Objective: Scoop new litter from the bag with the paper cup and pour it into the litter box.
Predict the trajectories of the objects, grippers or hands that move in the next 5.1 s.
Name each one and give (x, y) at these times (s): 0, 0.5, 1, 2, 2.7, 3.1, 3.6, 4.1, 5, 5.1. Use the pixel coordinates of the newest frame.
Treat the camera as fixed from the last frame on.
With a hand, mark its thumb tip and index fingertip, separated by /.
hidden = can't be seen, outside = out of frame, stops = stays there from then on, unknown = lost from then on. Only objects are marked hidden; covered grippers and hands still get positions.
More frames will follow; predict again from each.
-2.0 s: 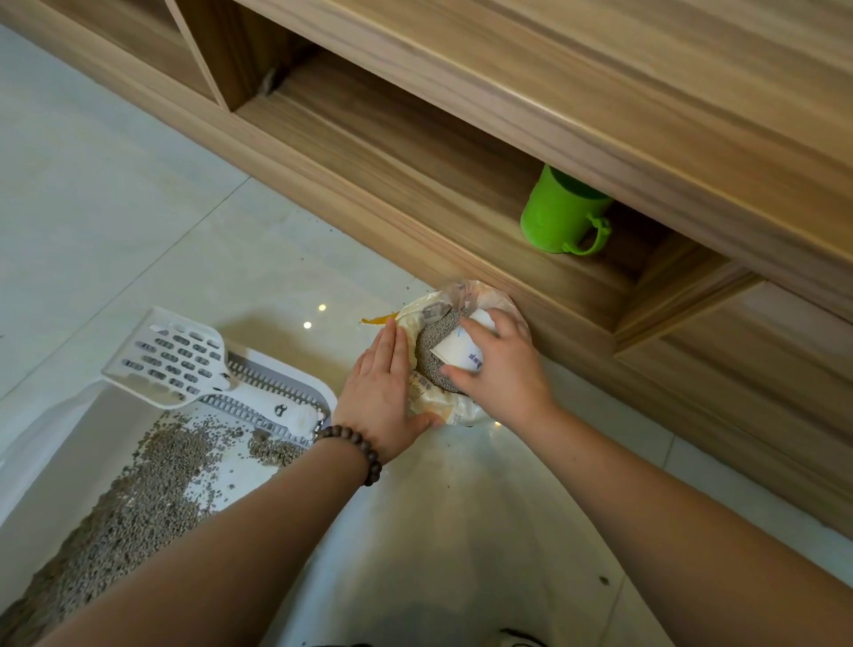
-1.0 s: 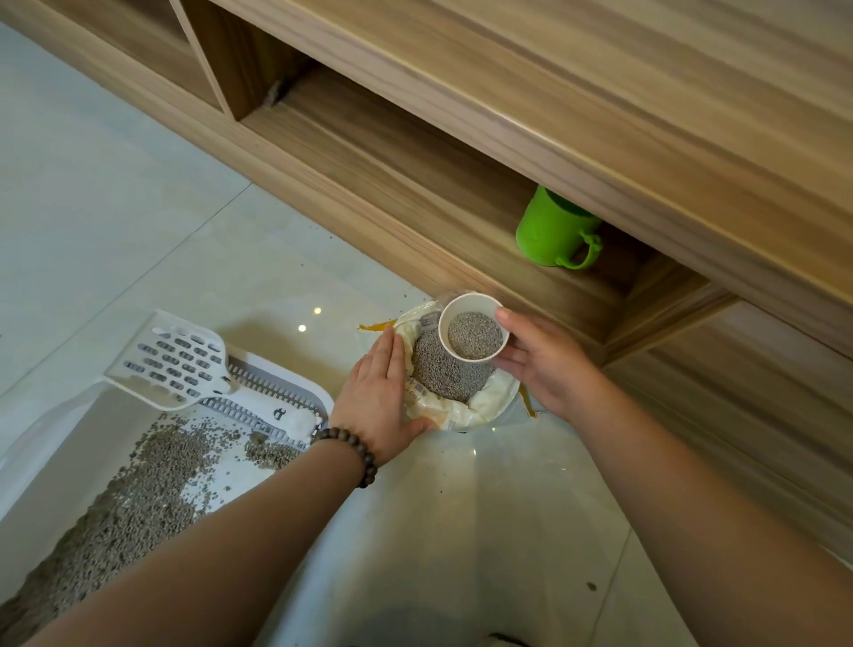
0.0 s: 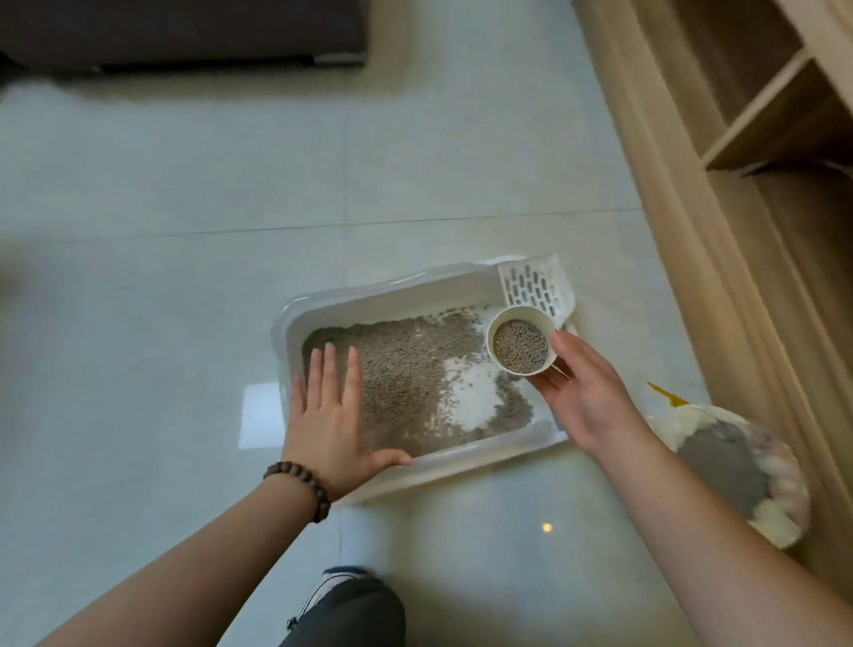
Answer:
white paper cup: (522, 341) (400, 318) (371, 296) (403, 332) (548, 326) (514, 293) (401, 274) (438, 316) (529, 355) (523, 363)
left hand: (418, 450)/(348, 345) (369, 485)/(282, 382) (368, 481)/(282, 381) (371, 478)/(282, 380) stops
right hand: (551, 332)/(530, 324) (401, 313)/(422, 292) (354, 288)/(386, 253) (389, 340)/(413, 293) (535, 329)/(562, 287) (502, 292)/(529, 249) (381, 288)/(409, 238) (417, 340)/(439, 285) (507, 369)/(534, 321) (511, 373)/(535, 324)

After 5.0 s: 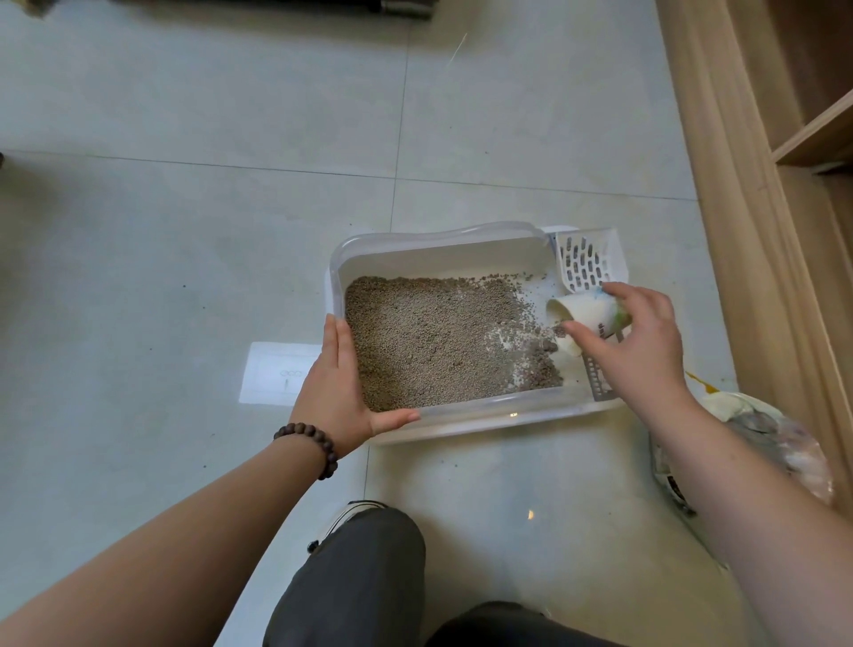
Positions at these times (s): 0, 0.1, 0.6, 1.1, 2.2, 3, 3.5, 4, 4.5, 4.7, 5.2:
white paper cup: (586, 317) (579, 325) (562, 265) (632, 334) (781, 453) (775, 460) outside (704, 332) (507, 277) (486, 274) (443, 245)
left hand: (421, 415)/(340, 312) (420, 414)/(342, 313) (421, 413)/(340, 313) (451, 409)/(419, 334) (712, 489)/(716, 389) (703, 484)/(723, 390) (709, 478)/(727, 386) (622, 369)/(598, 282) (442, 432)/(349, 320) (426, 424)/(333, 322) (422, 421)/(331, 325)
right hand: (563, 328)/(594, 285) (566, 333)/(595, 289) (532, 285)/(565, 241) (657, 328)/(665, 320) (743, 459)/(796, 443) (801, 457)/(811, 455) outside (731, 337)/(715, 328) (526, 267)/(536, 249) (489, 261)/(512, 236) (422, 241)/(454, 211)

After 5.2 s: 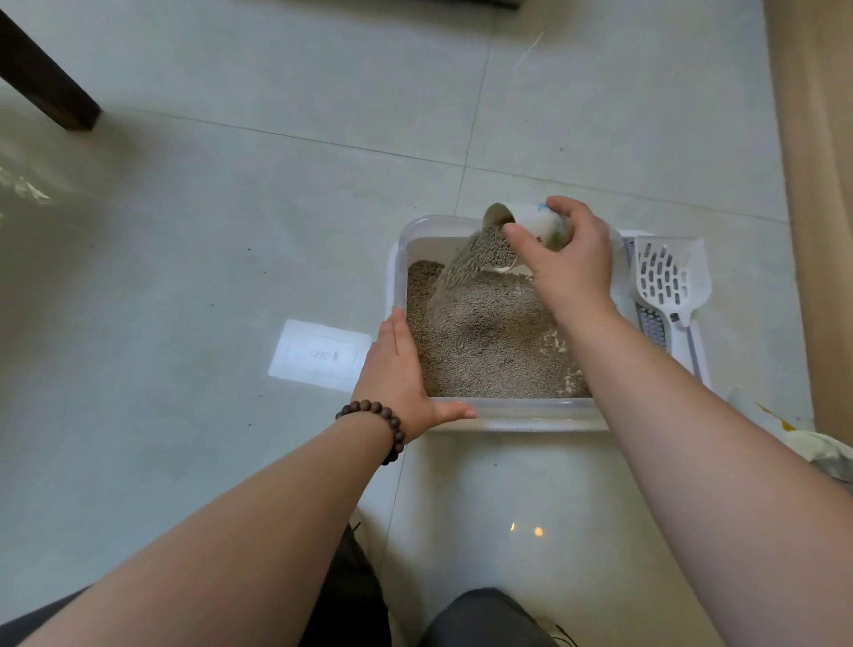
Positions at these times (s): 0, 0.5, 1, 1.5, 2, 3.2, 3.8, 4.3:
white paper cup: (525, 232) (512, 237) (524, 310) (619, 314) (614, 278) (592, 311) (587, 338) (649, 356)
left hand: (479, 411)/(396, 301) (479, 410)/(398, 302) (477, 410)/(399, 303) (478, 409)/(402, 303) (476, 408)/(402, 301) (477, 409)/(402, 301) (479, 410)/(401, 303) (503, 406)/(472, 323)
right hand: (506, 224)/(542, 198) (498, 229)/(534, 202) (514, 314)/(545, 277) (600, 319)/(634, 290) (603, 278)/(640, 251) (566, 321)/(604, 285) (578, 346)/(613, 306) (657, 358)/(696, 329)

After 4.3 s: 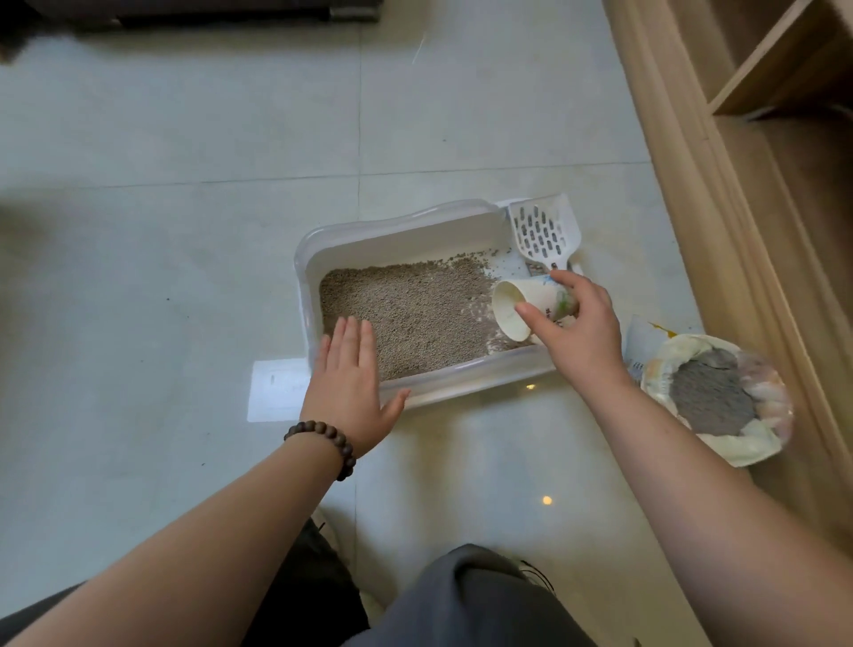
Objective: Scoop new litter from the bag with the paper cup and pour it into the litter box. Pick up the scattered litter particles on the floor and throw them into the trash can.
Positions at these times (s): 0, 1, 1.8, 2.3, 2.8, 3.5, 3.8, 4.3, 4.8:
white paper cup: (530, 304) (740, 535) (733, 540) (752, 533) stops
small gray litter particles: hidden hidden hidden hidden hidden hidden (439, 437) (438, 441) (389, 476)
left hand: (407, 379)/(364, 314) (684, 445)/(680, 364) (667, 448)/(678, 366) (664, 440)/(676, 365) (623, 424)/(604, 359) (437, 474)/(419, 455) (377, 450)/(392, 454) (346, 446)/(384, 446) (353, 432)/(409, 428)
right hand: (520, 303)/(548, 271) (791, 551)/(764, 548) (722, 526)/(794, 549) (740, 518)/(829, 547) (666, 497)/(724, 475) (518, 480)/(523, 467) (453, 452)/(456, 441) (440, 435)/(444, 437) (394, 476)/(391, 475)

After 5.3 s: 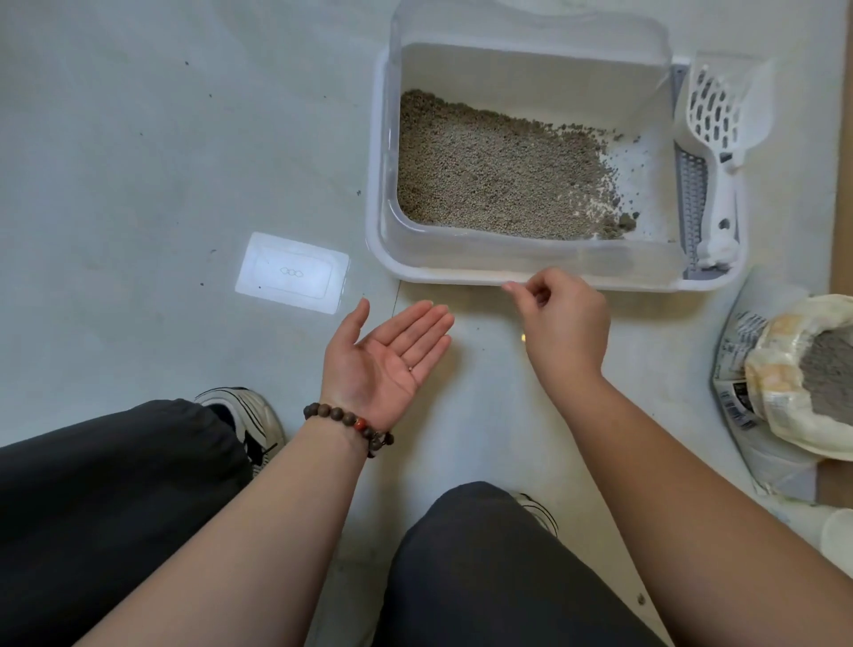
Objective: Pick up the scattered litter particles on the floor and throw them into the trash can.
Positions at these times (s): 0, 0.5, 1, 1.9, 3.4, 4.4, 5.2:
white plastic litter box: (553, 160) (560, 111) stops
small gray litter particles: (409, 371) (389, 350) (373, 333) (376, 329) (431, 331) (450, 342) (346, 340)
left hand: (380, 299)/(439, 312) (356, 283)/(414, 293) (336, 271)/(393, 276) (340, 270)/(391, 276) (405, 269)/(452, 282) (426, 282)/(470, 295) (307, 283)/(356, 285)
right hand: (509, 278)/(523, 296) (520, 224)/(539, 219) (481, 257)/(492, 248) (477, 288)/(480, 295) (522, 329)/(522, 325) (461, 323)/(464, 333) (420, 305)/(416, 310)

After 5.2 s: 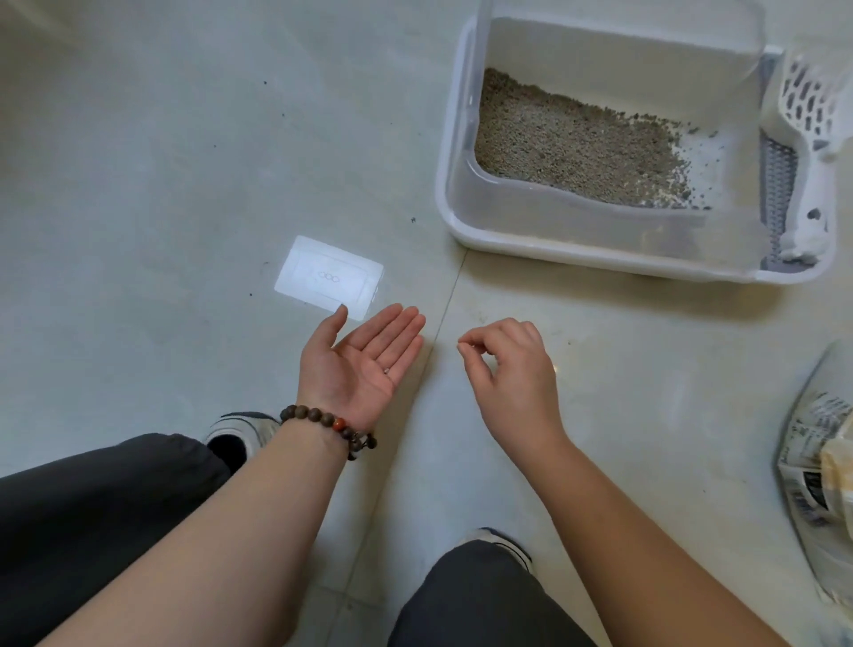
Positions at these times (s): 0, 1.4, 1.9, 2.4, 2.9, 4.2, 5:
small gray litter particles: (385, 371) (182, 352) (229, 270) (269, 133) hidden hidden hidden
left hand: (354, 309)/(402, 315) (119, 320)/(169, 299) (169, 222)/(236, 206) (183, 68)/(252, 44) unknown
right hand: (465, 344)/(461, 348) (242, 284)/(252, 290) (219, 260)/(228, 265) (332, 53)/(281, 51) unknown

